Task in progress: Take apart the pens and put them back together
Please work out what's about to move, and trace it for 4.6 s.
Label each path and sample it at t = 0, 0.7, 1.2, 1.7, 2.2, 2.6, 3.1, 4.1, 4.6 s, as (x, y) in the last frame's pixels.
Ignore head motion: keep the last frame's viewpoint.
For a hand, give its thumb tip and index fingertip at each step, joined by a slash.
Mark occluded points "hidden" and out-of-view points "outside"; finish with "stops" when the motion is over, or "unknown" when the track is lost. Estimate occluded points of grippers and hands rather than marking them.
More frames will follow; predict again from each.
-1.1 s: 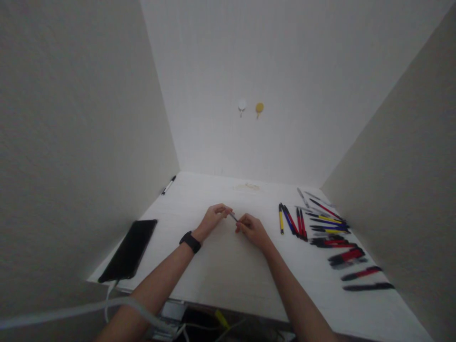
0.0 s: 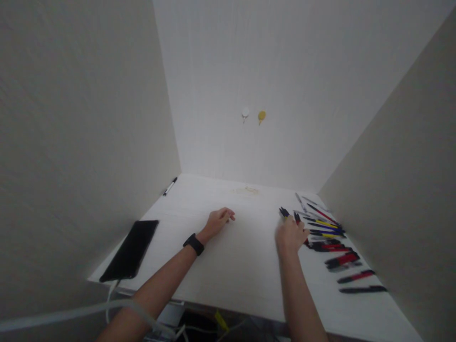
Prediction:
gray pen: (270, 218) (289, 228) stops
black and white pen: (170, 186) (170, 186) (173, 187) (240, 215) (253, 223) (243, 217) (240, 222) (238, 218) (237, 216)
left hand: (231, 211)/(233, 215) (213, 206)/(210, 201) (180, 194)/(178, 193) (224, 219)/(230, 218) (236, 218)/(234, 218) (237, 211)/(240, 214) (233, 208)/(238, 208) (234, 208)/(233, 215) (232, 205)/(234, 210)
right hand: (287, 224)/(287, 221) (258, 222)/(260, 228) (257, 220)/(259, 227) (243, 219)/(239, 218) (254, 214)/(251, 219) (241, 218)/(240, 226) (240, 222)/(234, 227) (239, 223)/(237, 228) (242, 219)/(237, 222)

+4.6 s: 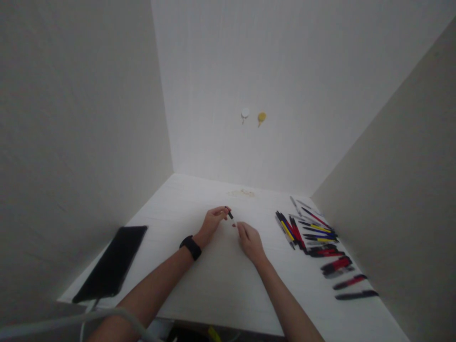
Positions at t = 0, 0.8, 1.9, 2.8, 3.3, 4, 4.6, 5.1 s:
black and white pen: (234, 222) (235, 223) (239, 220) (239, 220) (243, 224) (245, 226) stops
black pen grip tip: hidden hidden hidden hidden (219, 206) (220, 217) (220, 218) (220, 222)
left hand: (229, 209)/(230, 214) (231, 209)/(228, 216) (230, 211)/(233, 208) (229, 209)/(226, 212) (216, 202)/(217, 208) (225, 217)/(224, 212) (228, 211)/(228, 214) (217, 217)/(218, 218)
right hand: (239, 225)/(233, 227) (235, 227)/(240, 231) (239, 224)/(236, 221) (243, 221)/(238, 223) (240, 221)/(245, 233) stops

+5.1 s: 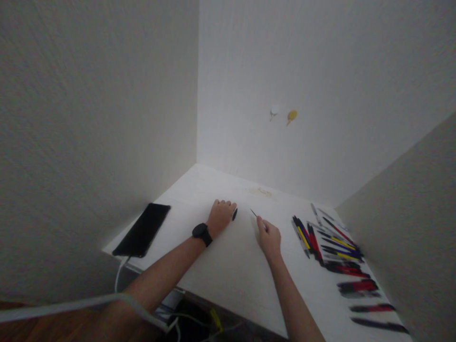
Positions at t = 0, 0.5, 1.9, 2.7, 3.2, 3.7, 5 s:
black and white pen: (262, 223) (263, 223) (247, 231) (249, 225) (257, 221) (259, 220) (263, 222)
thin pen refill: (254, 214) (258, 214) (249, 221) (253, 223) stops
left hand: (232, 209)/(234, 211) (243, 210)/(243, 209) (231, 206)/(230, 206) (231, 209)/(232, 209) (243, 210)/(246, 206) (242, 208)/(242, 209) (240, 206)/(239, 205)
right hand: (258, 217)/(258, 232) (259, 218)/(261, 233) (245, 232)/(247, 233) (246, 224)/(248, 228) (256, 220)/(252, 213) (260, 220)/(253, 213) (257, 219)/(255, 218)

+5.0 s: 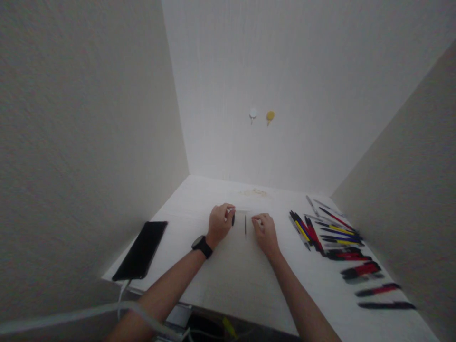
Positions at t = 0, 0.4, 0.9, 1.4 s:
black and white pen: (259, 222) (262, 218) (264, 217) (267, 216)
left hand: (234, 210)/(234, 210) (247, 225)/(244, 222) stops
right hand: (253, 220)/(251, 220) (257, 219)/(255, 215) (258, 218)/(257, 216) (261, 215)/(259, 215)

